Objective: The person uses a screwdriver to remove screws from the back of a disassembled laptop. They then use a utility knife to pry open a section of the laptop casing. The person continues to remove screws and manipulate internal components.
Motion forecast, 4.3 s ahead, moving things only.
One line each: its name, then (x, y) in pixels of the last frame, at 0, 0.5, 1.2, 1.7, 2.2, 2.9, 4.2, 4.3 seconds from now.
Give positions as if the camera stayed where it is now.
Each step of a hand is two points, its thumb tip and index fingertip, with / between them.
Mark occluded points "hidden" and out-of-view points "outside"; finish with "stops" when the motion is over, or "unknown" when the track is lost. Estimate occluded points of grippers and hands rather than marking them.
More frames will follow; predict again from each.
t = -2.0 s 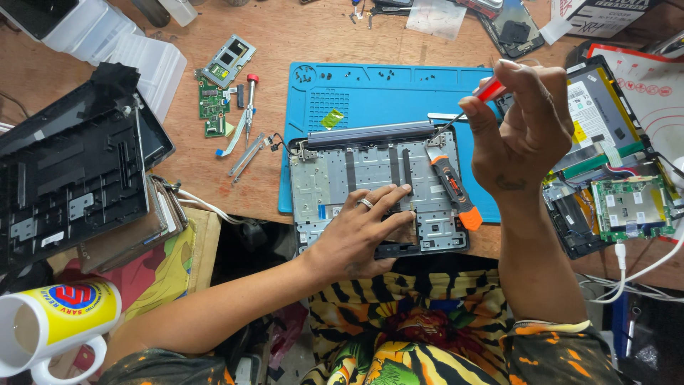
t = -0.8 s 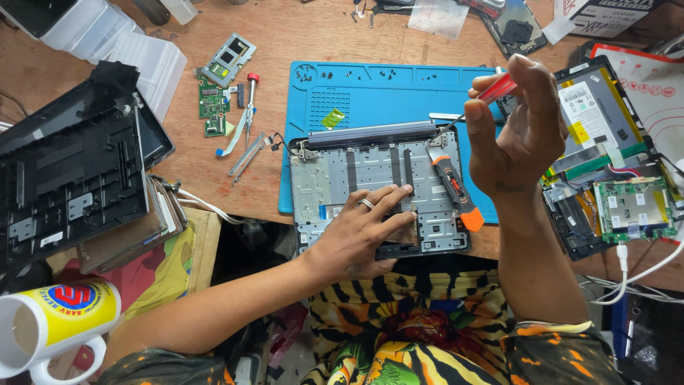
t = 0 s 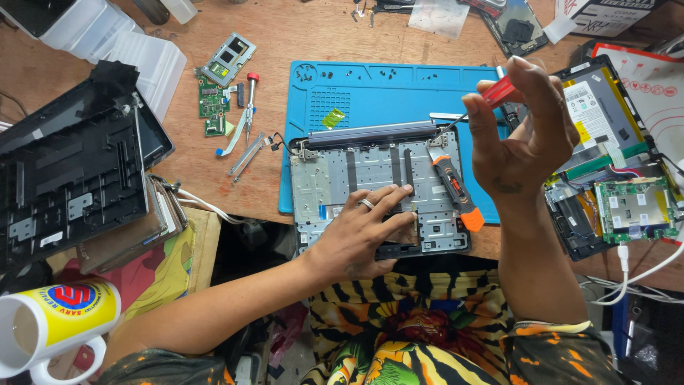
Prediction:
right hand: (470, 97)/(518, 63) (466, 100)/(508, 68) (466, 107)/(515, 67) (474, 102)/(521, 63) (475, 107)/(511, 72) (486, 98)/(512, 65) (480, 104)/(513, 67) (471, 110)/(515, 66)

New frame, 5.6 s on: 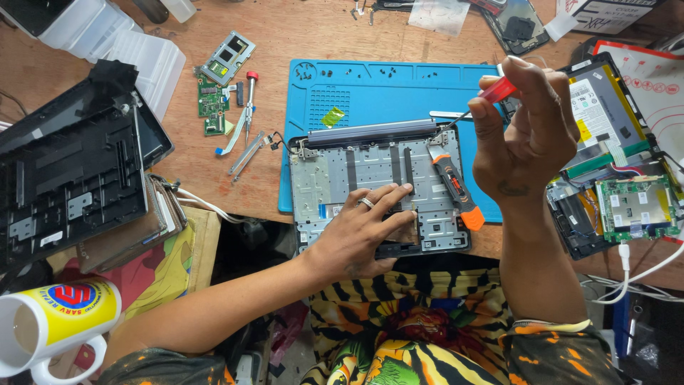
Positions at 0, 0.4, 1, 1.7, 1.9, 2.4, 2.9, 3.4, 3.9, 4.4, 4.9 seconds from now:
right hand: (474, 102)/(510, 68) (476, 101)/(515, 60) (476, 104)/(518, 58) (480, 99)/(529, 57) (482, 97)/(525, 60) (481, 101)/(518, 61) (480, 105)/(528, 63) (487, 97)/(536, 60) (490, 98)/(520, 68) (484, 107)/(519, 61) (494, 99)/(521, 68)

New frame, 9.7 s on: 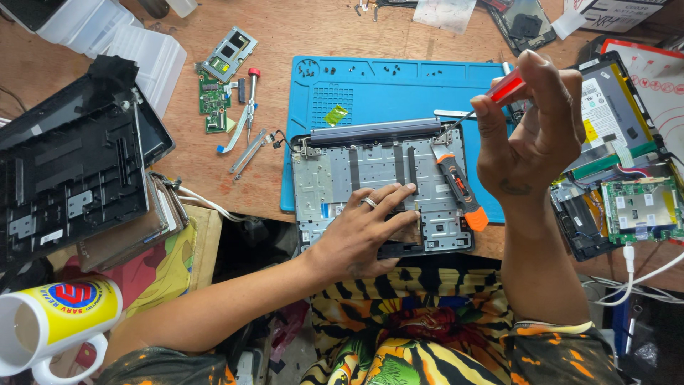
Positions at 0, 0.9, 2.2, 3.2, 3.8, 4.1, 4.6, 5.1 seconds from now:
right hand: (478, 101)/(527, 63) (472, 104)/(518, 68) (481, 100)/(527, 65) (484, 108)/(526, 69) (492, 97)/(537, 59) (494, 101)/(523, 63) (490, 105)/(529, 73) (499, 104)/(532, 65)

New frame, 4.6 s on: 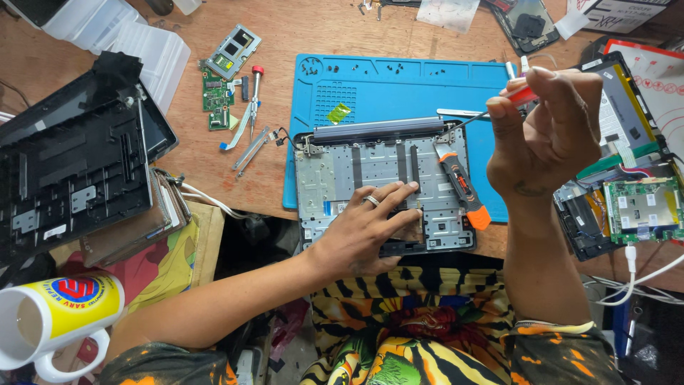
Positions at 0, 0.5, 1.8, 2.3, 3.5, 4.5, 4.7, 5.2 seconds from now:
right hand: (495, 104)/(534, 71) (503, 103)/(537, 63) (490, 104)/(532, 59) (488, 109)/(528, 67) (493, 103)/(551, 61) (485, 103)/(537, 62) stops

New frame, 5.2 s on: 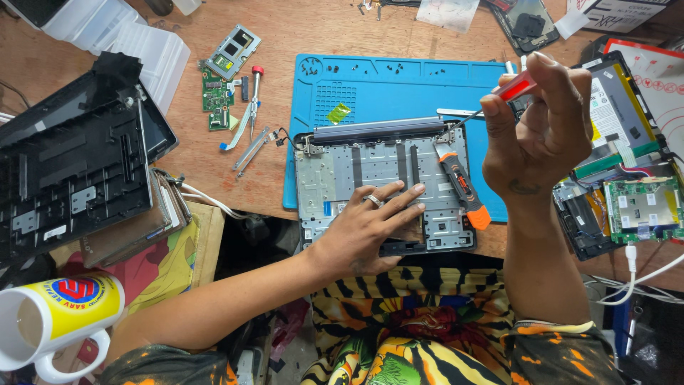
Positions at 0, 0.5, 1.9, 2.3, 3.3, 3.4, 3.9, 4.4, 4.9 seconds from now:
red-handled screwdriver: (503, 95) (504, 95) (507, 97) (505, 91) (544, 88) (595, 85) (501, 208) (482, 218) (466, 220)
right hand: (486, 100)/(533, 64) (487, 100)/(539, 58) (486, 103)/(532, 67) (505, 94)/(547, 57) (536, 92)/(610, 55) (568, 94)/(655, 54) (469, 209)/(491, 172) (455, 211)/(477, 179) (446, 202)/(459, 174)

